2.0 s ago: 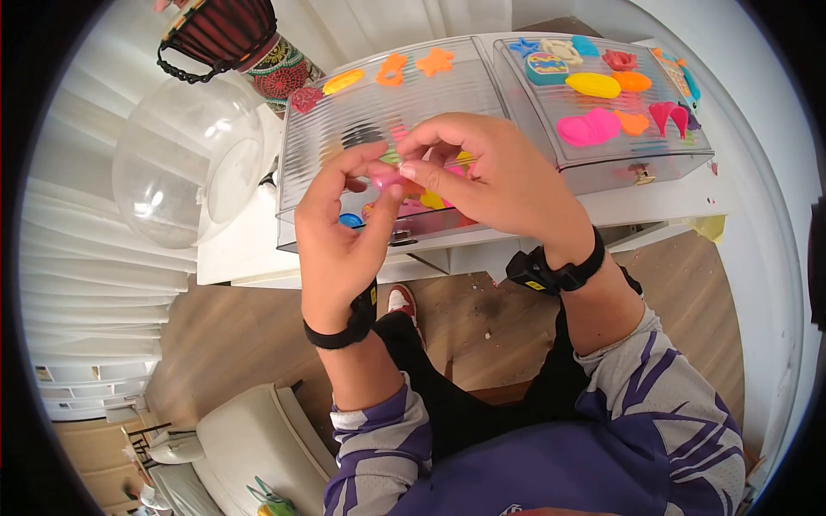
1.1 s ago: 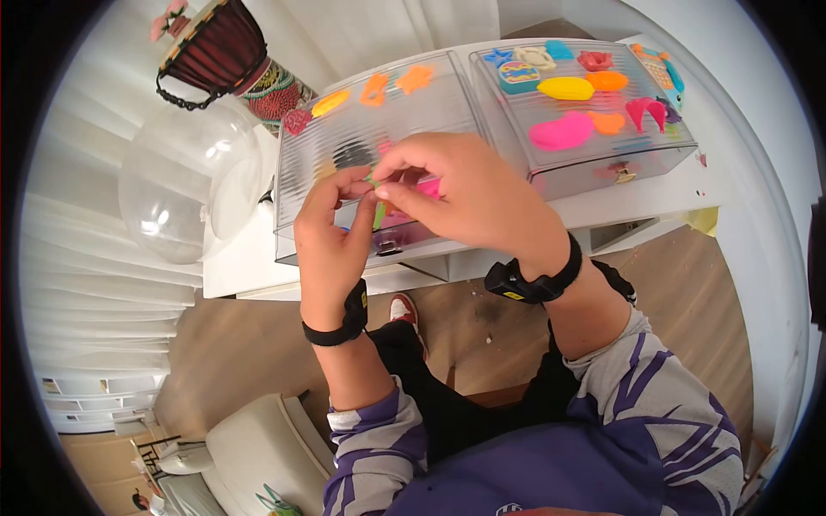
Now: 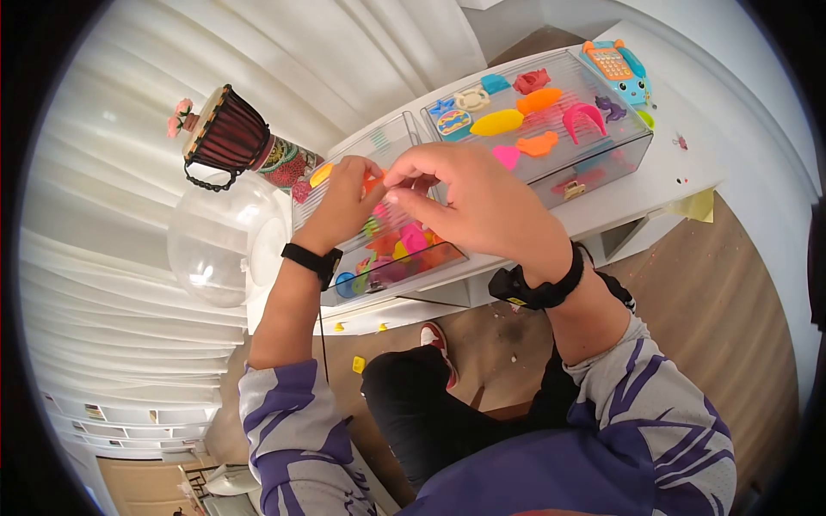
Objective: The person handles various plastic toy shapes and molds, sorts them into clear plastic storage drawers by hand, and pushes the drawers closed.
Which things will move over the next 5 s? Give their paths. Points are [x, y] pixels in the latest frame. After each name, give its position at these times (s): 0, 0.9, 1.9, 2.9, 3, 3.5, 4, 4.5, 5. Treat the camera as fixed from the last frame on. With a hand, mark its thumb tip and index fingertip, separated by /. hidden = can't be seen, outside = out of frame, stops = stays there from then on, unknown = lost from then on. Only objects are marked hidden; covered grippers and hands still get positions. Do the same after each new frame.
orange star-shaped mold: [373, 183] [359, 235] [352, 234] [362, 250] [356, 255] hidden hidden hidden hidden
orange scalloped mold with ring handle: hidden [348, 240] [342, 257] [321, 252] [323, 245] [357, 236] stops
left hand: [382, 188]/[377, 171] [367, 241]/[352, 212] [353, 241]/[347, 228] [316, 247]/[311, 225] [318, 246]/[312, 226] [332, 239]/[340, 225] [338, 240]/[341, 221] stops
right hand: [395, 198]/[397, 186] [371, 222]/[373, 207] [363, 227]/[359, 218] [367, 236]/[363, 229] [366, 244]/[362, 235] [363, 239]/[364, 232] [366, 230]/[360, 225] stops

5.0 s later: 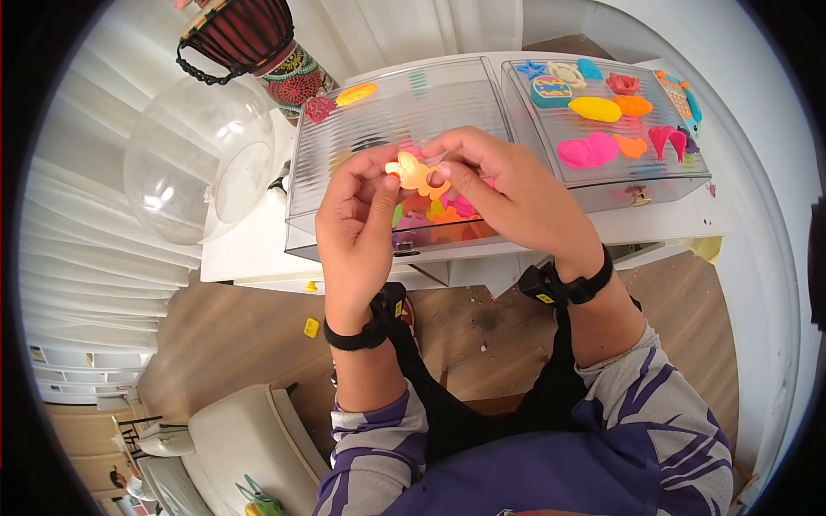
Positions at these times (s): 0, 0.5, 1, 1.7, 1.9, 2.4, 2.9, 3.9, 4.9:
orange scalloped mold with ring handle: [416, 174] [415, 175] [450, 219] stops
yellow-orange oval mold: [356, 94] [356, 94] [356, 94] [356, 94] [367, 90] [359, 102] [398, 142] [424, 174] [414, 177]
dark red veined mold: [319, 108] [319, 108] [319, 108] hidden hidden hidden hidden [409, 217] [405, 221]
left hand: [393, 176]/[394, 147] [419, 197]/[404, 149] [411, 192]/[397, 161] [349, 117]/[346, 79] [360, 109]/[363, 78] [355, 116]/[345, 96] [386, 146]/[388, 174] [401, 177]/[412, 173] [393, 177]/[407, 173]
right hand: [447, 169]/[431, 158] [448, 168]/[435, 156] [436, 188]/[432, 158] [439, 196]/[434, 169] [441, 197]/[440, 170] [443, 200]/[437, 175] [452, 157]/[455, 125] [430, 183]/[435, 171] [433, 188]/[436, 171]

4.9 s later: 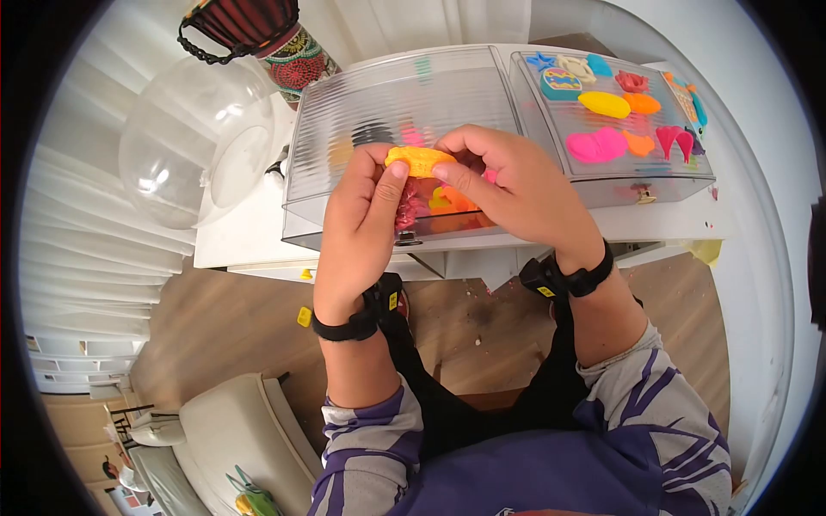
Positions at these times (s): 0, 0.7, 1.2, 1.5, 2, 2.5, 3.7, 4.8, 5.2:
yellow-orange oval mold: [419, 161] [413, 156] [425, 186] hidden hidden hidden [494, 186] stops
dark red veined mold: [409, 206] [385, 191] [377, 161] [404, 163] [426, 170] [411, 169] [415, 186] hidden hidden
yellow corn-shaped mold: [604, 104] [604, 104] [604, 104] [604, 104] [604, 104] [604, 104] [596, 103] [435, 177] [421, 158]
left hand: [399, 160]/[412, 157] [362, 148]/[383, 142] [370, 163]/[358, 129] [386, 166]/[369, 130] [403, 169]/[397, 146] [397, 161]/[389, 139] [390, 159]/[392, 143] [421, 193]/[399, 151] [406, 181]/[390, 150]
right hand: [439, 173]/[442, 157] [443, 169]/[446, 164] [438, 185]/[439, 168] [438, 183]/[439, 163] [447, 159]/[451, 153] [441, 181]/[447, 171] [600, 109]/[601, 77] [449, 201]/[448, 149] [476, 169]/[473, 135]

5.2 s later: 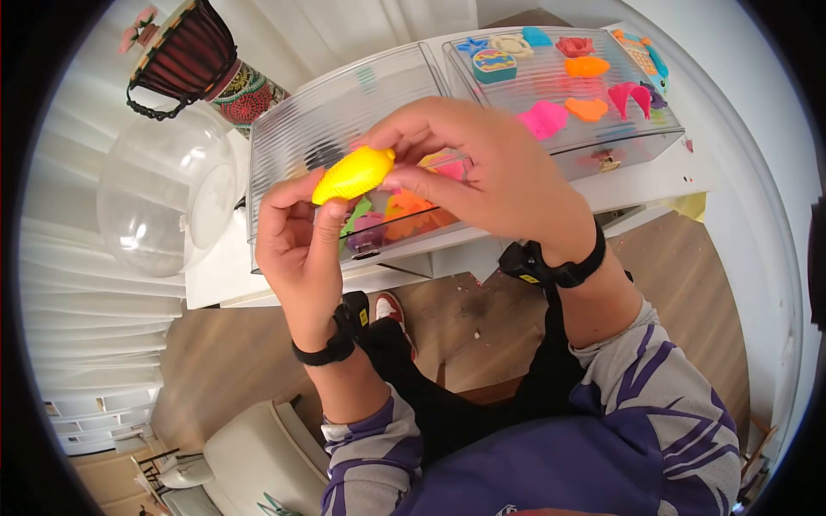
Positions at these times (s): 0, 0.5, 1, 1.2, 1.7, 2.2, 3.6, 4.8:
yellow corn-shaped mold: [354, 174] [371, 186] [378, 191] [381, 197] [385, 204] [387, 205] hidden [452, 209]
large bright pink rounded mold: [542, 120] [542, 120] [534, 119] [533, 118] [529, 114] [529, 105] [403, 194] [373, 169]
left hand: [338, 202]/[319, 175] [359, 203]/[342, 186] [365, 210]/[352, 183] [363, 211]/[356, 183] [365, 218]/[359, 192] [366, 221]/[353, 194] [382, 213]/[373, 200] [351, 198]/[354, 191]
right hand: [395, 177]/[383, 144] [501, 91]/[504, 66] [519, 125]/[524, 92] [520, 121]/[525, 92] [515, 113]/[518, 88] [509, 110]/[515, 82] [383, 205]/[398, 180] [406, 156]/[390, 142]

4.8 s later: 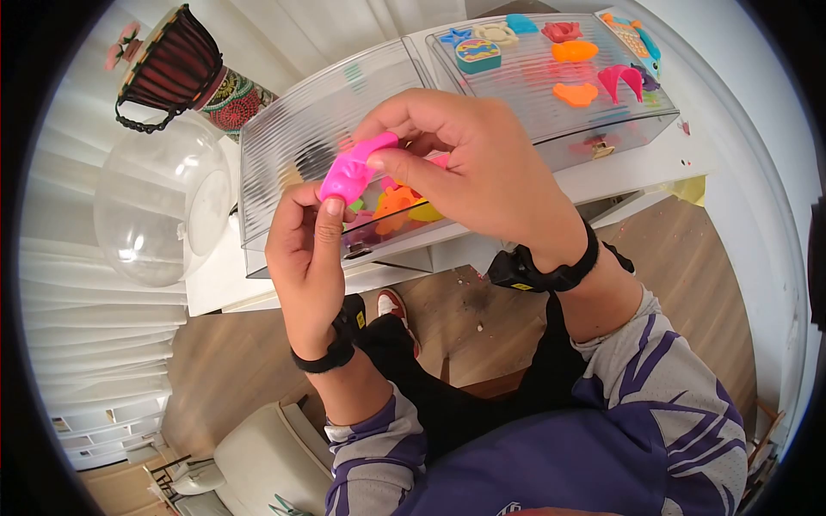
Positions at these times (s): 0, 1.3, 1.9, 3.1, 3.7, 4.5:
large bright pink rounded mold: [352, 169] [328, 204] [381, 188] [381, 188] [381, 188] hidden
small orange lobed mold: [576, 93] [576, 93] [576, 93] [544, 97] [531, 92] [360, 178]
left hand: [334, 199]/[338, 192] [298, 208]/[305, 201] [302, 199]/[310, 199] unknown
right hand: [385, 153]/[368, 140] [405, 122]/[404, 108] [457, 89]/[462, 66] [550, 96]/[526, 67] [526, 92]/[519, 72] [355, 193]/[363, 182]

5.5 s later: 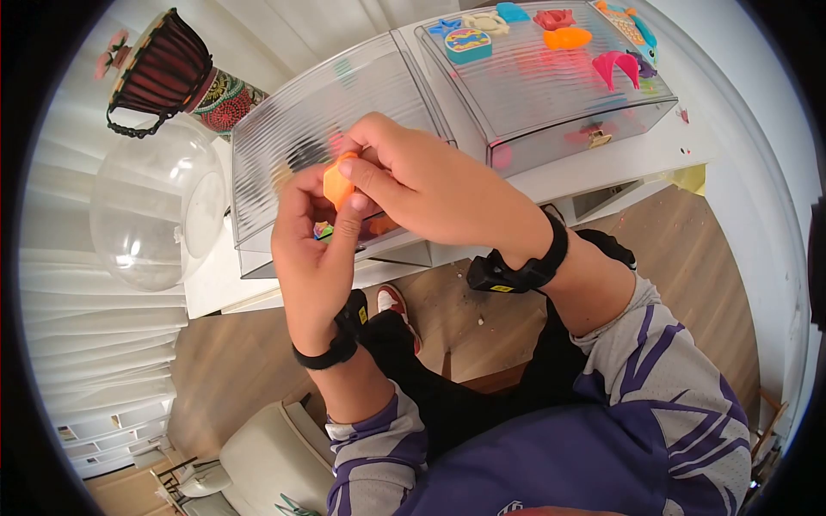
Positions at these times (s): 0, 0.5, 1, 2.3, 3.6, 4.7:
small orange lobed mold: [339, 182] [335, 190] [336, 193] [344, 179] [348, 179] [356, 179]
left hand: [336, 184]/[341, 176] [317, 184]/[338, 181] [325, 190]/[343, 184] stops
right hand: [348, 169]/[352, 152] [342, 175]/[350, 165] [344, 176]/[350, 166] [345, 196]/[346, 164] [346, 199]/[353, 170] [351, 191]/[361, 171]

